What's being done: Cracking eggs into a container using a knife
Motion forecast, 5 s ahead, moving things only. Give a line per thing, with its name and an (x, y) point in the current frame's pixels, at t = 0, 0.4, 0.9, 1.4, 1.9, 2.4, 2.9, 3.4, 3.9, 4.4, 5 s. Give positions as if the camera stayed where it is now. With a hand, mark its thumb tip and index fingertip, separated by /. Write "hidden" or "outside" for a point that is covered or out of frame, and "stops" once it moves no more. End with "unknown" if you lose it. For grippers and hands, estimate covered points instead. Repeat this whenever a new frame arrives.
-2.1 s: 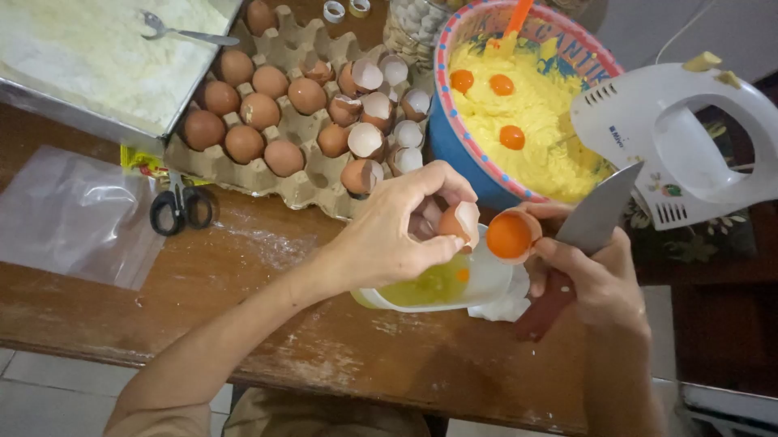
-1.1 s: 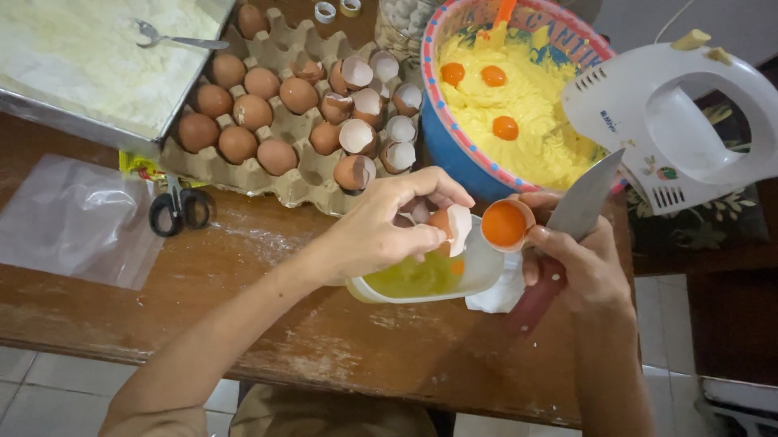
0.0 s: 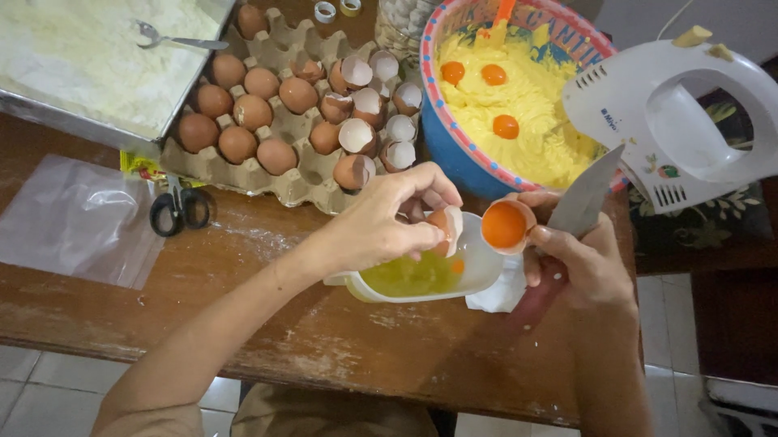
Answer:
knife with red handle: (569, 231) (565, 234) (607, 214) (571, 178) (533, 139) (511, 143) (550, 186) (554, 203) (570, 224) (534, 259) (543, 240)
brown eggshell half with jagged edge: (445, 231) (441, 227) (439, 232) (432, 240) (444, 192) (328, 124) hidden hidden hidden (290, 127) (290, 127)
rounded brown eggshell half: (508, 226) (505, 228) (541, 197) (560, 38) (457, 152) (329, 111) hidden hidden hidden (294, 125) (294, 125)
brown egg: (298, 95) (298, 95) (298, 95) (298, 95) (298, 95) (298, 95) hidden hidden hidden (306, 79) (378, 131)
left hand: (440, 239)/(460, 208) (437, 235)/(455, 206) (436, 246)/(451, 220) (438, 259)/(449, 230) (425, 187)/(451, 115) (319, 132)/(329, 96) (294, 96)/(303, 72) (305, 105)/(301, 51) (310, 103)/(308, 77) (299, 72)/(295, 37) (383, 152)/(386, 109)
right hand: (532, 232)/(524, 198) (530, 234)/(522, 199) (563, 206)/(550, 182) (574, 47)/(565, 39) (473, 164)/(465, 121) (465, 153)/(452, 114) (503, 195)/(530, 226) (514, 211)/(500, 176) (528, 213)/(532, 193) (509, 245)/(511, 238) (537, 257)/(522, 246)

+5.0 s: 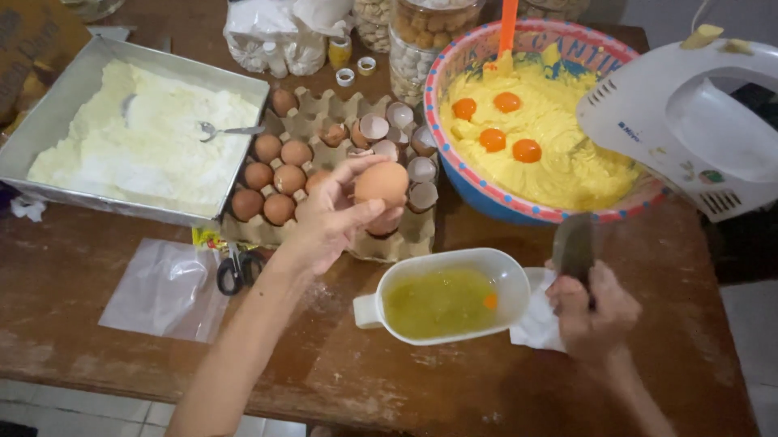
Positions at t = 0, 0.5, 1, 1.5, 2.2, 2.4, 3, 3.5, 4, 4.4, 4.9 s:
knife with red handle: (575, 261) (467, 250) (456, 260) (473, 272) (468, 243) (456, 248) (453, 256) (465, 254) (518, 248) (522, 249) (549, 248)
brown egg: (382, 185) (422, 234) (438, 247) (435, 249) (446, 266) (445, 266) (444, 270) (444, 271) (446, 275) (439, 271) (439, 266)
left hand: (386, 205)/(386, 164) (429, 259)/(428, 202) (444, 271)/(440, 215) (444, 273)/(436, 211) (433, 279)/(448, 238) (446, 278)/(452, 256) (444, 283)/(474, 250) (445, 281)/(467, 260) (437, 284)/(447, 246) (428, 283)/(441, 245) (426, 276)/(440, 238)
right hand: (571, 280)/(554, 269) (475, 292)/(486, 256) (460, 293)/(467, 270) (466, 302)/(477, 268) (456, 283)/(464, 254) (456, 283)/(458, 250) (454, 290)/(453, 266) (461, 287)/(466, 265) (477, 286)/(470, 263) (485, 278)/(487, 265) (501, 284)/(500, 245)

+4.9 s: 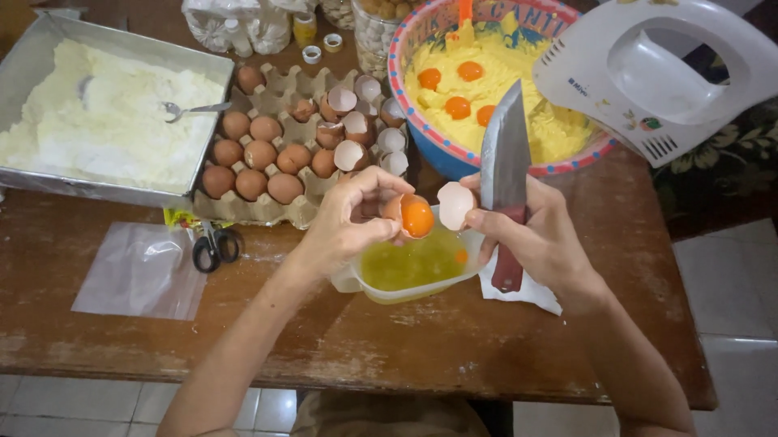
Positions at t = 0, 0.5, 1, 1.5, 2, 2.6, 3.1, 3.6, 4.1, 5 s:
knife with red handle: (506, 188) (503, 195) (508, 200) (511, 202) (507, 201) (485, 180) (511, 193) (503, 203) (512, 203) (506, 180)
brown egg: (408, 215) (415, 208) (416, 200) (408, 209) (418, 216) (413, 213) (409, 211) (428, 208) (411, 206) (407, 216)
left hand: (396, 225)/(409, 189) (415, 219)/(420, 181) (428, 213)/(433, 180) (419, 225)/(427, 191) (420, 231)/(431, 198) (417, 227)/(415, 196) (409, 227)/(415, 196) (433, 223)/(438, 196) (422, 224)/(424, 196) (403, 224)/(410, 196)
right hand: (465, 225)/(463, 190) (466, 219)/(464, 190) (476, 216)/(468, 189) (484, 215)/(471, 188) (476, 215)/(464, 194) (454, 211)/(468, 218) (469, 223)/(465, 194) (466, 223)/(459, 197) (477, 218)/(467, 192) (460, 216)/(462, 178)

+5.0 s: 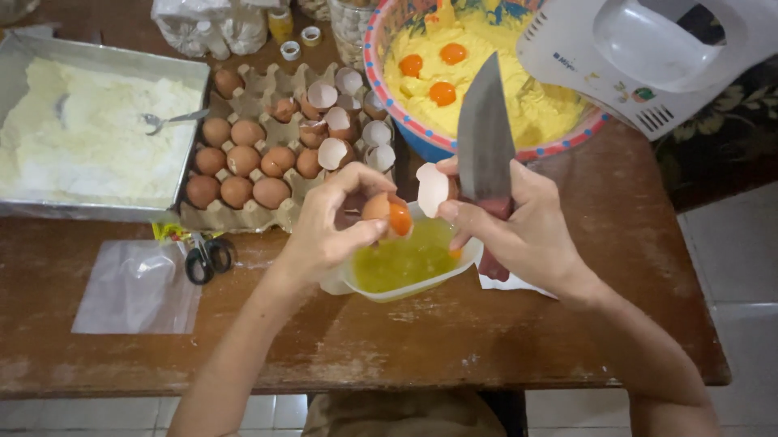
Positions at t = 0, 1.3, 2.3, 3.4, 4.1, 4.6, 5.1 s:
knife with red handle: (487, 170) (502, 186) (579, 188) (478, 154) (495, 141) (487, 146) (479, 151)
brown egg: (388, 216) (398, 217) (475, 62) (406, 187) (316, 150) (272, 133) (272, 133)
left hand: (384, 224)/(390, 194) (397, 230)/(400, 187) (469, 71)/(476, 48) (398, 202)/(416, 144) (294, 141)/(280, 115) (274, 183)/(262, 177) (275, 196)/(261, 173)
right hand: (442, 212)/(442, 172) (464, 211)/(458, 180) (545, 204)/(534, 183) (446, 193)/(447, 161) (461, 181)/(454, 154) (456, 179)/(450, 153) (451, 188)/(434, 159)

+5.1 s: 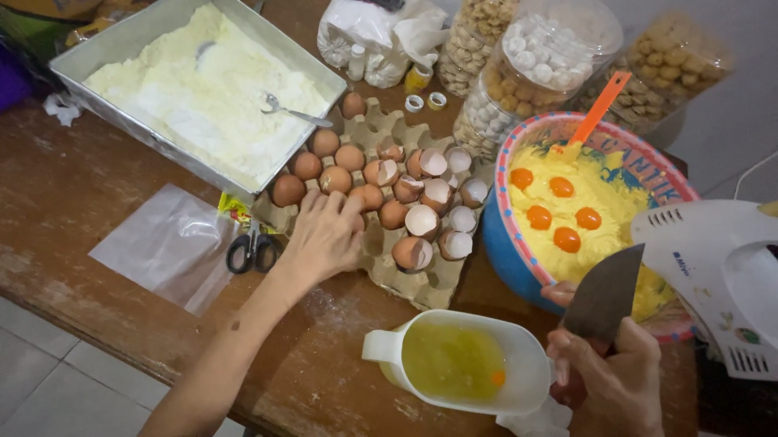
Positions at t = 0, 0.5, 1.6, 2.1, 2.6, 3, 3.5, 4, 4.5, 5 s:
knife with red handle: (598, 316) (589, 323) (531, 316) (514, 315) (528, 332) (517, 338) (522, 345) (544, 332) (517, 331) (512, 336)
brown egg: hidden (347, 223) (462, 254) (485, 285) (485, 293) (492, 303) (488, 301) (495, 332) (485, 337) (480, 342)
left hand: (356, 230)/(358, 206) (350, 226)/(376, 199) (466, 276)/(477, 221) (484, 312)/(501, 261) (490, 321)/(500, 266) (494, 332)/(505, 273) (491, 340)/(498, 272) (504, 372)/(514, 301) (475, 360)/(495, 329) (478, 367)/(492, 340)
right hand: (552, 333)/(544, 293) (544, 338)/(539, 311) (515, 341)/(528, 295) (516, 346)/(518, 307) (522, 355)/(531, 342) (512, 362)/(513, 354) (522, 369)/(511, 333) (499, 358)/(524, 334) (496, 361)/(511, 327) (492, 365)/(496, 344)

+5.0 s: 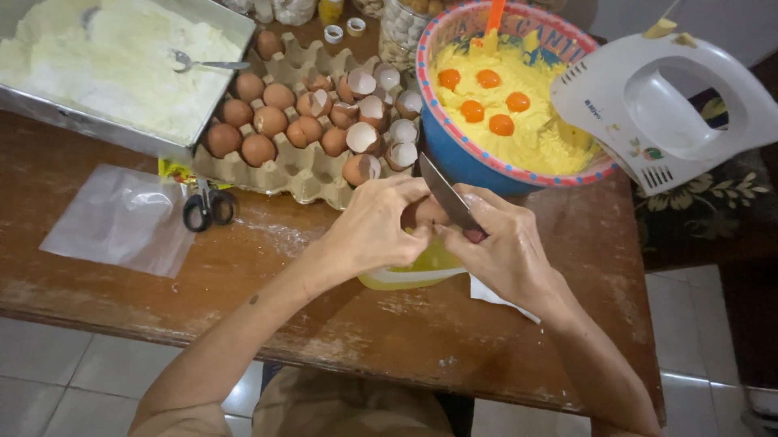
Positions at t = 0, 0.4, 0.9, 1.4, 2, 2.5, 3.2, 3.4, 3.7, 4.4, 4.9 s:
knife with red handle: (452, 199) (456, 203) (483, 202) (509, 207) (523, 220) (523, 215) (537, 220) (533, 218) (529, 220) (520, 197) (510, 202)
brown egg: (428, 215) (426, 216) (433, 211) (430, 203) (429, 197) (450, 200) (432, 202) (424, 209) (419, 200) (430, 200) (424, 194)
left hand: (429, 233)/(437, 207) (428, 231)/(429, 217) (423, 217)/(443, 188) (419, 207)/(442, 177) (418, 203)/(440, 172) (457, 215)/(481, 176) (439, 216)/(462, 182) (421, 222)/(435, 189) (425, 220)/(443, 182) (415, 206)/(438, 177) (410, 200)/(434, 171)
right hand: (442, 229)/(441, 210) (445, 228)/(443, 218) (459, 224)/(466, 226) (471, 245)/(473, 202) (480, 233)/(486, 201) (477, 233)/(488, 192) (490, 233)/(502, 192) (489, 231)/(502, 192) (483, 235)/(493, 194) (480, 207)/(492, 174) (478, 216)/(478, 187)

